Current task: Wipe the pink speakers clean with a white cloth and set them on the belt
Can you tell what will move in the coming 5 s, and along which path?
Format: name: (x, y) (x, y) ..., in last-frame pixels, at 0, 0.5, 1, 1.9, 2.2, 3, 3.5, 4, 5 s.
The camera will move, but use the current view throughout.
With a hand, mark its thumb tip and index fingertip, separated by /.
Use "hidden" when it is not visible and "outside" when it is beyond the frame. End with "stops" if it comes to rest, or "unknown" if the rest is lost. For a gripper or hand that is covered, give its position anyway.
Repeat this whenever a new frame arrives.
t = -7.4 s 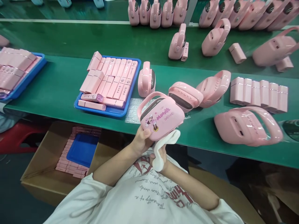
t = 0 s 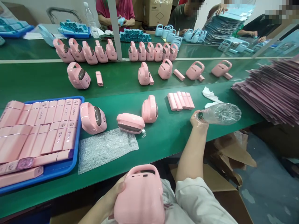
pink speaker with handle: (139, 196) (134, 171) (136, 166) (132, 155) (129, 156) (124, 158) (126, 157) (131, 150) (130, 148)
white cloth: hidden hidden (233, 109) (229, 87) (260, 96) (152, 141) (151, 140) (146, 140) (138, 140)
clear plastic bottle with green label: (219, 114) (220, 118) (198, 114) stops
left hand: (128, 184)/(149, 171) (128, 155)/(138, 151) (123, 159)/(137, 146) (123, 168)/(135, 138) unknown
right hand: (210, 111)/(205, 109) (210, 115)/(208, 114) (227, 109)/(230, 106) (235, 82)/(226, 90) (271, 89)/(264, 91) (164, 134)/(155, 134) (160, 135)/(152, 136) unknown

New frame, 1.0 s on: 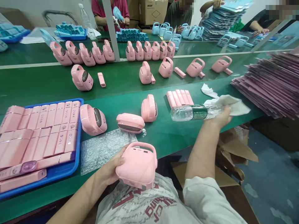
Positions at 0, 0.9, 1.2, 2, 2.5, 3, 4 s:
pink speaker with handle: (137, 166) (134, 156) (132, 158) (128, 162) (129, 162) (130, 159) (129, 158)
white cloth: (232, 105) (227, 83) (258, 91) (153, 140) (151, 139) (146, 139) (139, 139)
left hand: (124, 159)/(137, 145) (124, 168)/(135, 137) unknown
right hand: (226, 105)/(228, 102) (232, 78)/(224, 86) (268, 84)/(261, 85) (164, 133)/(155, 133) (159, 134)/(152, 135) unknown

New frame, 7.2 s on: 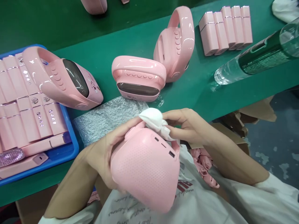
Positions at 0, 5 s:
right hand: (161, 128)/(152, 129) (155, 127)/(143, 119)

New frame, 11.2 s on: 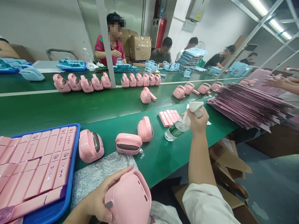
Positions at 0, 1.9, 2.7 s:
pink speaker with handle: (129, 199) (124, 205) (129, 208)
left hand: outside/(128, 170) (104, 206)/(130, 170) outside/(131, 178)

